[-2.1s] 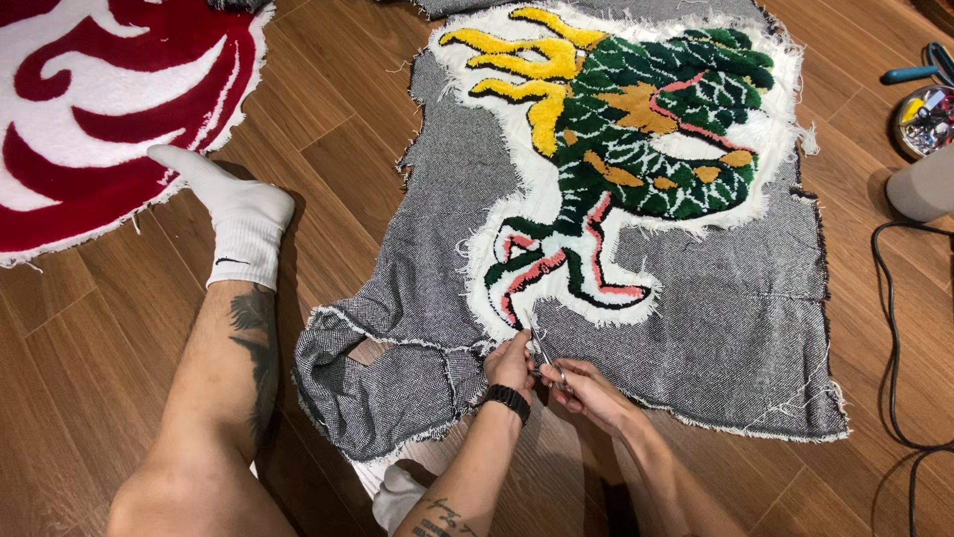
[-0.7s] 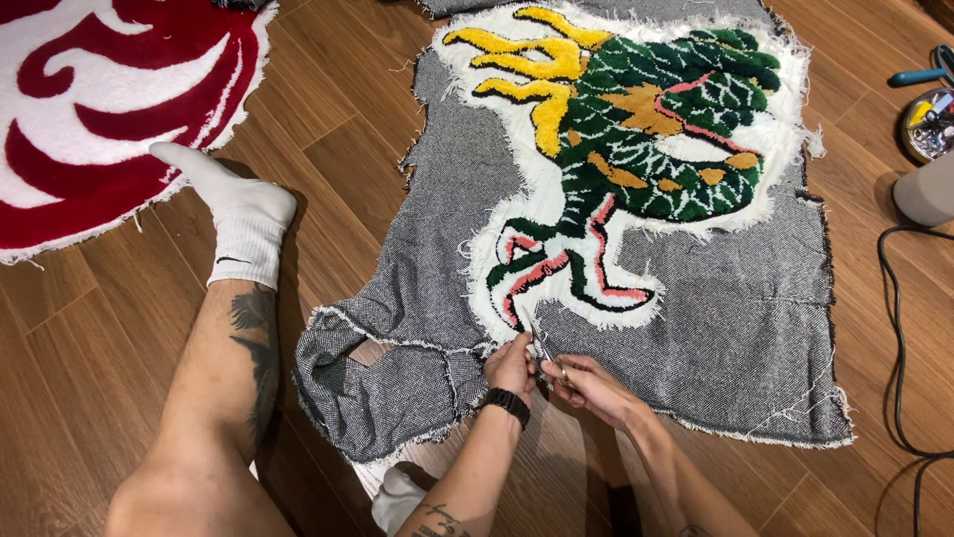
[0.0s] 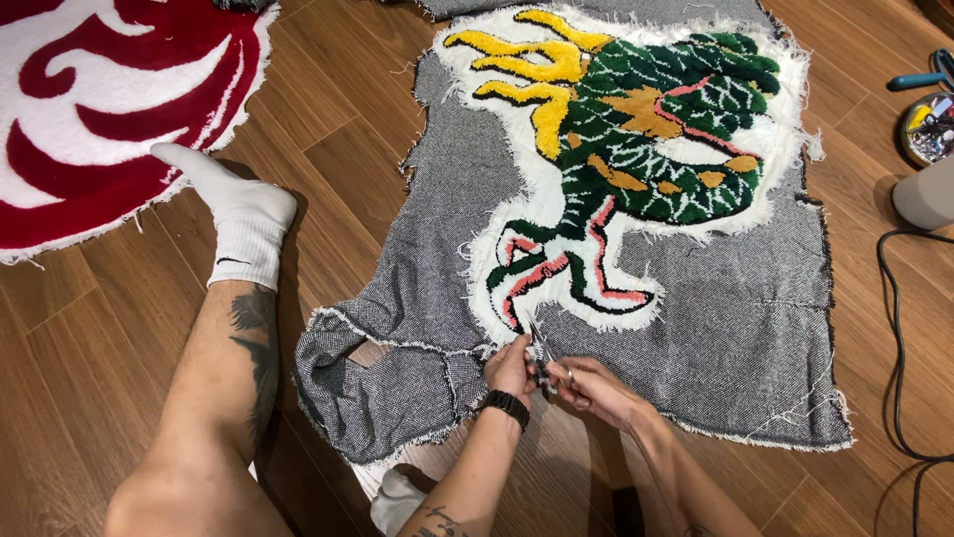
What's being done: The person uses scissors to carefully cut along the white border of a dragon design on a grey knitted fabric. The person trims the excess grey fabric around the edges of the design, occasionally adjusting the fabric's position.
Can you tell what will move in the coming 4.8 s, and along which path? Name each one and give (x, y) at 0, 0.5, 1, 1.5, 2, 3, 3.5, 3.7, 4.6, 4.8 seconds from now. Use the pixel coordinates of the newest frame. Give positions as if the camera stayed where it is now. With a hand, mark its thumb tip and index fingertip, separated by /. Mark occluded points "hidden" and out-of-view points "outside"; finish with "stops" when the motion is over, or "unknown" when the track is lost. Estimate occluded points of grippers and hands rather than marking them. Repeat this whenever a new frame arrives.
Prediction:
metal scissors: (546, 358) (542, 350) (541, 347) (538, 345) (536, 343) (535, 346) (533, 344) (532, 345) (525, 347) (525, 350)
left hand: (530, 336)/(525, 354) (531, 335)/(528, 353) (531, 336)/(528, 355) (531, 335)/(527, 355) (530, 335)/(527, 354) (529, 336)/(523, 356) (528, 335)/(523, 355) (527, 334)/(522, 354) (511, 320)/(510, 270) (512, 324)/(508, 273)
right hand: (546, 362)/(552, 383) (540, 352)/(545, 373) (538, 357)/(545, 375) (535, 353)/(544, 369) (532, 354)/(545, 373) (531, 353)/(536, 373) (527, 348)/(535, 366) (527, 354)/(535, 370) (516, 355)/(513, 370) (514, 354)/(508, 367)

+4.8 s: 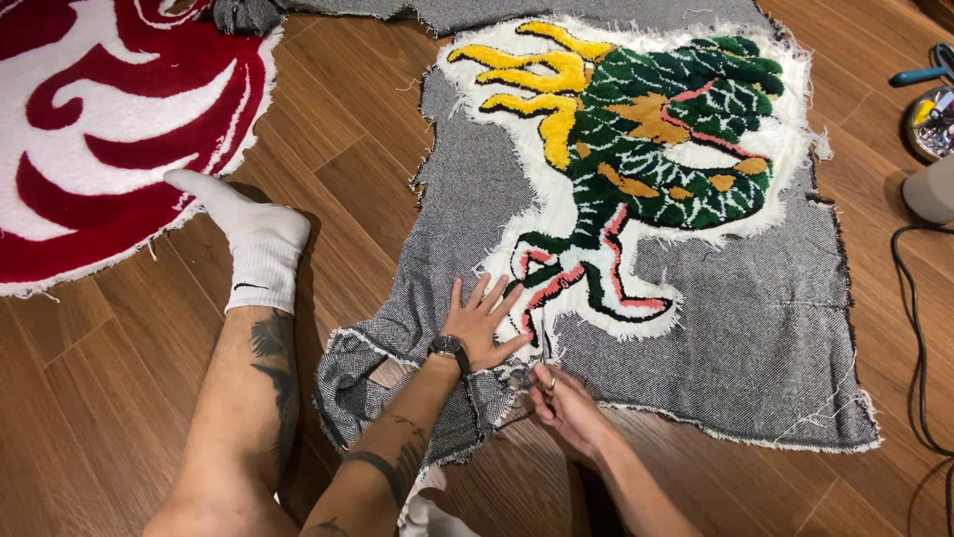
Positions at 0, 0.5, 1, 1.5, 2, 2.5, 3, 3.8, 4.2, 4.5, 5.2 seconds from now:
metal scissors: (546, 362) (546, 357) (548, 359) (550, 360) (543, 361) (538, 359) (533, 361) (524, 351) (518, 347) (516, 345) (523, 340)
left hand: (532, 337)/(524, 286) (535, 348)/(523, 289) (538, 352)/(528, 299) (540, 353)/(541, 329) (527, 350)/(546, 330) (523, 349)/(546, 331) (523, 348)/(545, 333) (522, 341)/(540, 330) stops
right hand: (534, 367)/(529, 379) (537, 365)/(534, 381) (541, 369)/(539, 380) (543, 373)/(546, 383) (533, 365)/(526, 378) (526, 361)/(533, 377) (523, 364)/(526, 379) (516, 347)/(508, 360) (511, 343)/(498, 353) (508, 341)/(498, 350) (518, 331)/(501, 345)

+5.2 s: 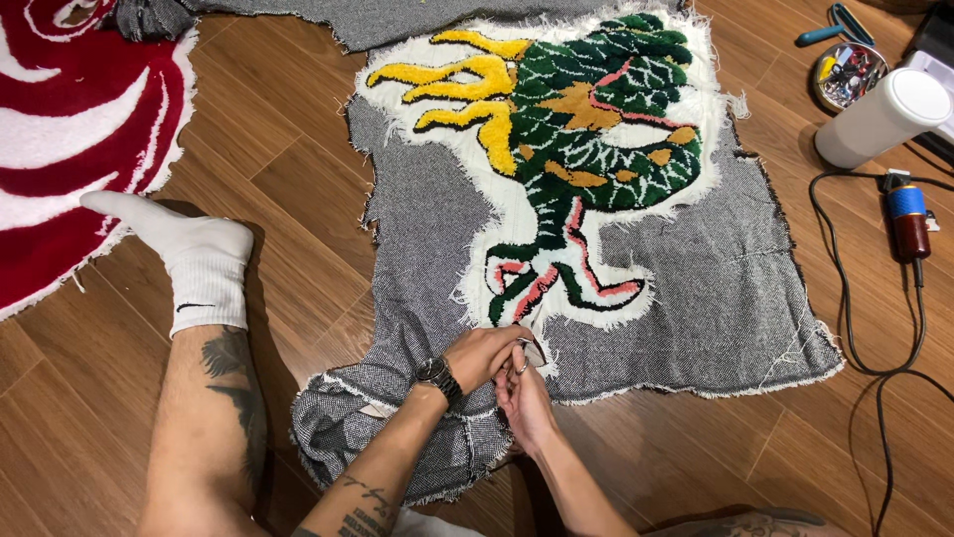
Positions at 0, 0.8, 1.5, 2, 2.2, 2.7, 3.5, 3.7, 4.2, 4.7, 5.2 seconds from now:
metal scissors: (522, 355) (527, 351) (529, 343) (530, 342) (534, 337) (535, 331) (539, 330) (540, 328) (535, 332) (544, 326) (543, 330)
right hand: (515, 348)/(501, 366) (524, 346)/(505, 364) (522, 342)/(506, 356) (524, 342)/(508, 359) (529, 337)/(513, 354) (531, 332)/(513, 351) (536, 329)/(519, 348) (536, 326)/(521, 346) (531, 331)/(519, 347) (541, 326)/(520, 343) (539, 331)/(529, 351)

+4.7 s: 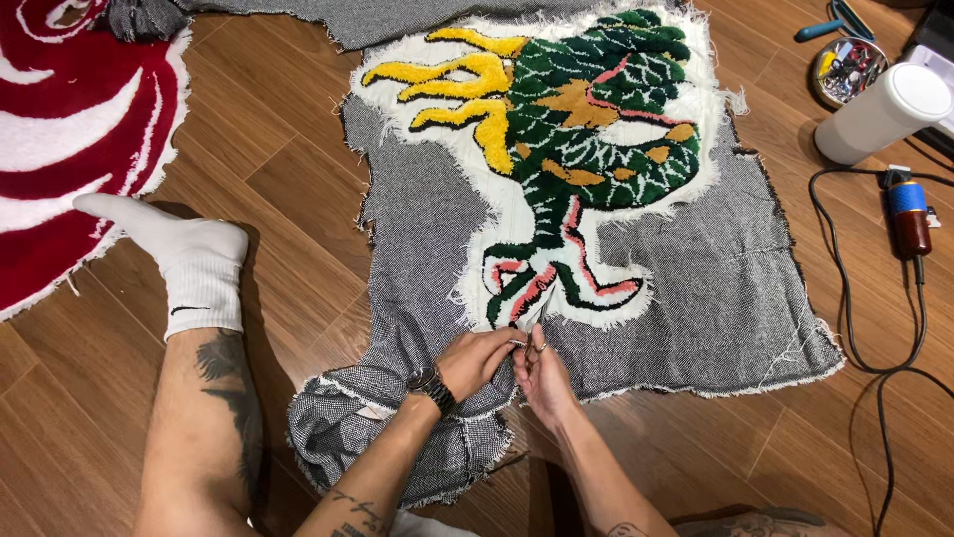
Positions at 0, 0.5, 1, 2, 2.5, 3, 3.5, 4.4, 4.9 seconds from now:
metal scissors: (540, 325) (539, 330) (545, 323) (548, 324) (547, 334) (614, 371) (631, 358) (656, 368) (651, 410)
left hand: (506, 345)/(526, 337) (508, 345)/(527, 336) (505, 347)/(525, 338) (507, 348)/(524, 339) (513, 351)/(529, 341) (547, 387)/(550, 355) (508, 365)/(492, 312) (546, 331)/(535, 329) (569, 340)/(529, 329)
right hand: (537, 325)/(516, 343) (534, 331)/(525, 351) (543, 323)/(526, 342) (545, 326)/(532, 346) (543, 336)/(527, 361) (602, 385)/(607, 362) (622, 378)/(636, 374) (655, 398)/(657, 378) (652, 437)/(667, 450)

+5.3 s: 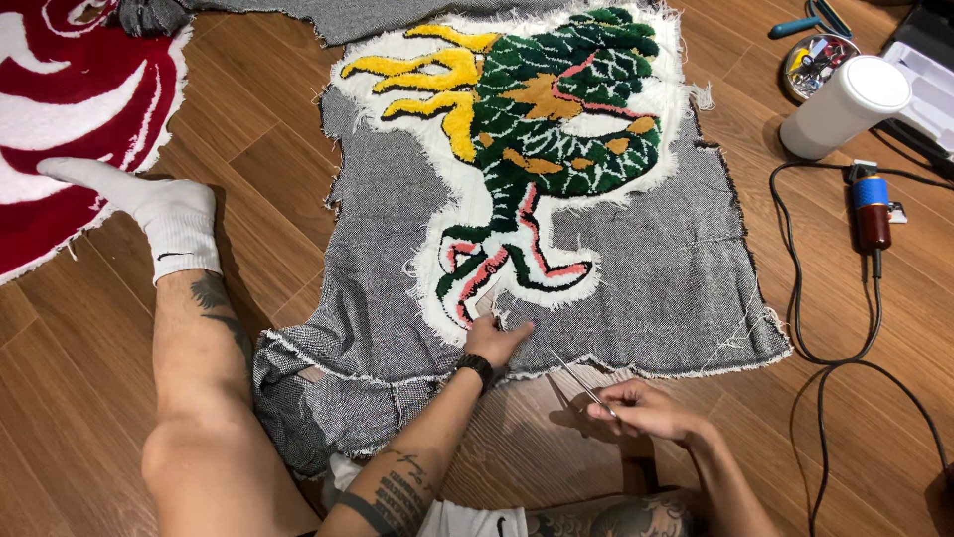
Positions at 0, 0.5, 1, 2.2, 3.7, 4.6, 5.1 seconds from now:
metal scissors: (587, 389) (595, 402) (586, 396) (566, 372) (563, 361) (568, 342) (580, 332)
left hand: (533, 323)/(494, 320) (542, 352)/(518, 361) (552, 349)/(504, 342) (547, 360)/(503, 346) (548, 372)/(537, 359) (556, 362)/(546, 359) (541, 294)/(523, 328)
right hand: (589, 411)/(615, 429) (609, 417)/(613, 444) (595, 400)/(598, 427) (570, 379)/(566, 408) (560, 356)/(561, 383) (561, 350)/(575, 370) (578, 332)/(592, 360)

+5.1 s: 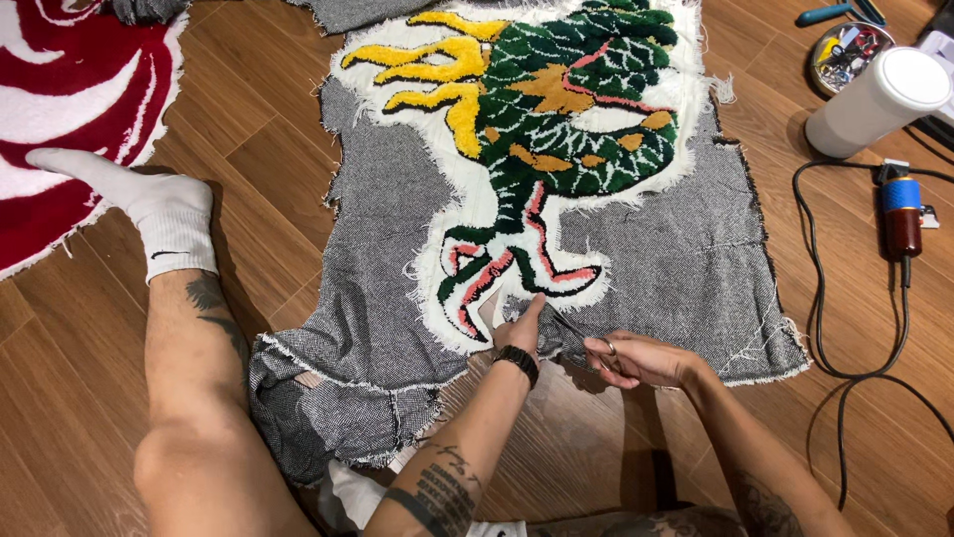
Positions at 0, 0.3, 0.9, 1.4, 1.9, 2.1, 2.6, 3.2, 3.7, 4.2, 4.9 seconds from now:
metal scissors: (583, 339) (589, 333) (584, 335) (581, 332) (584, 332) (588, 332) (584, 319) (587, 323) (582, 318) (584, 317) (575, 314)
left hand: (543, 297)/(524, 330) (546, 288)/(507, 317) (545, 298)/(510, 320) (544, 305)/(504, 324) (547, 307)/(506, 324) (549, 309)/(508, 326) (551, 311)/(512, 327) (547, 315)/(509, 330) (548, 316)/(510, 329) (538, 293)/(505, 325) (534, 303)/(501, 330)
right hand: (581, 339)/(595, 367) (590, 334)/(603, 363) (582, 340)/(592, 366) (577, 334)/(589, 358) (587, 342)/(604, 359) (592, 344)/(607, 359) (590, 323)/(604, 345) (595, 331)/(602, 346) (590, 325)/(599, 341) (593, 326)/(599, 341) (580, 320)/(590, 340)

